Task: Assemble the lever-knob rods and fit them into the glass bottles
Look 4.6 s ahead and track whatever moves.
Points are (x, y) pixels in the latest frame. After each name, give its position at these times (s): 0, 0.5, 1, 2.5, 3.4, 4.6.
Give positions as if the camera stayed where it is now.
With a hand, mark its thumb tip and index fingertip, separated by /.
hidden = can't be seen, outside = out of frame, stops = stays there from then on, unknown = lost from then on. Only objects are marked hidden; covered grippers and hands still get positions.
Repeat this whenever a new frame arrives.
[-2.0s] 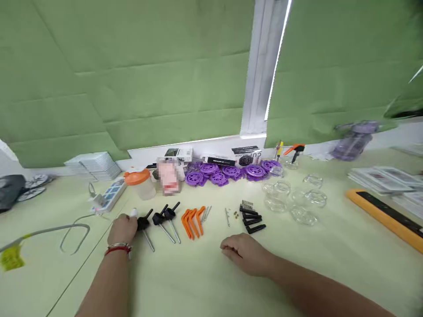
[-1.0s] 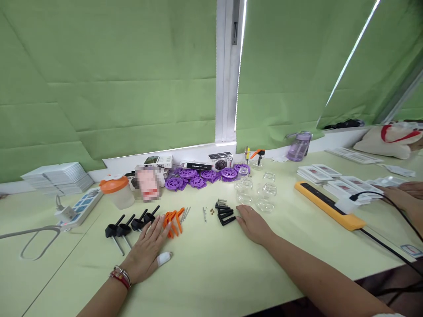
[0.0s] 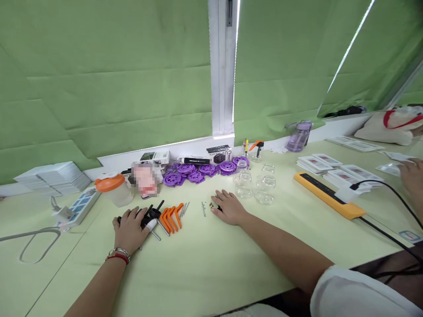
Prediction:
black knob with metal rod: (120, 221) (149, 208) stops
black knob with metal rod: (129, 225) (129, 225) (129, 225) (129, 225) (141, 222) (163, 208)
black knob with metal rod: (145, 219) (146, 220) (146, 220) (146, 220) (150, 222) (169, 208)
black knob with metal rod: (156, 215) (156, 215) (156, 215) (156, 215) (159, 216) (177, 204)
bunch of orange levers: (171, 218) (179, 210) (167, 213) (186, 205) (193, 208) (193, 208)
bunch of black plastic tubes: (219, 208) (221, 207) (223, 206) (228, 201) (228, 201) (225, 198)
left hand: (153, 219)/(147, 209) (181, 216)/(180, 200) (195, 212)/(193, 200) (214, 205)/(208, 193) (150, 216)/(139, 203) (170, 204)/(161, 190)

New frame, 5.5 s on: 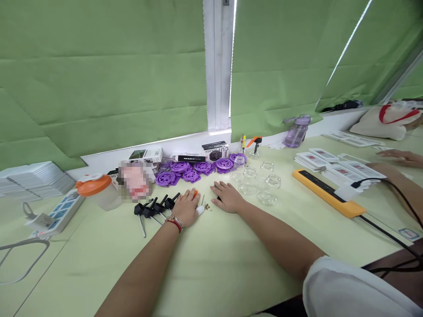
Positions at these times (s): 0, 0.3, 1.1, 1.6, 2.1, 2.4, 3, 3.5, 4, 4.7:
bunch of orange levers: (194, 193) (195, 191) (189, 197) (188, 195) (186, 199) stops
left hand: (203, 207)/(201, 194) (199, 206)/(201, 193) (199, 212)/(197, 197) (199, 209)/(198, 196) (210, 226)/(209, 206) (211, 219)/(209, 201) (164, 209)/(166, 198) (140, 206)/(140, 204) (141, 214)/(137, 201) (144, 209)/(136, 196)

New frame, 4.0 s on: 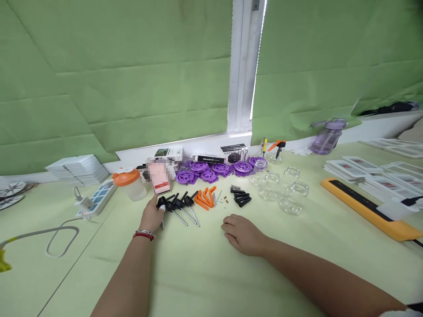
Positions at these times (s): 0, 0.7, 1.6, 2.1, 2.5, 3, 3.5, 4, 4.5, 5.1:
black knob with metal rod: (161, 204) (160, 201) (206, 226) (205, 225) (205, 224) (203, 217) stops
left hand: (162, 207)/(159, 194) (168, 201)/(161, 188) (212, 233)/(213, 227) (210, 229)/(210, 227) (210, 229)/(209, 228) (207, 217)/(206, 219) stops
right hand: (229, 235)/(226, 235) (226, 235)/(221, 232) (233, 209)/(229, 206) (228, 201)/(228, 202) (230, 198)/(229, 200) (233, 208)/(234, 207) (230, 207)/(231, 207) (229, 209)/(230, 209) stops

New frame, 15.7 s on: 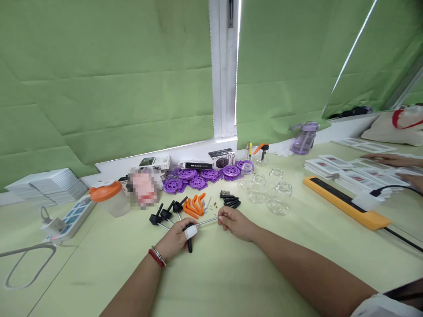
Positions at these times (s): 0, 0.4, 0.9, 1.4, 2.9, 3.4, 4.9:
black knob with metal rod: (194, 226) (194, 226) (194, 226) (194, 226) (193, 226) (194, 226) (148, 210)
left hand: (199, 227)/(199, 228) (199, 227)/(199, 228) (199, 227)/(198, 228) (198, 227)/(198, 228) (199, 227)/(199, 229) (199, 228)/(198, 229) (157, 210)/(152, 208)

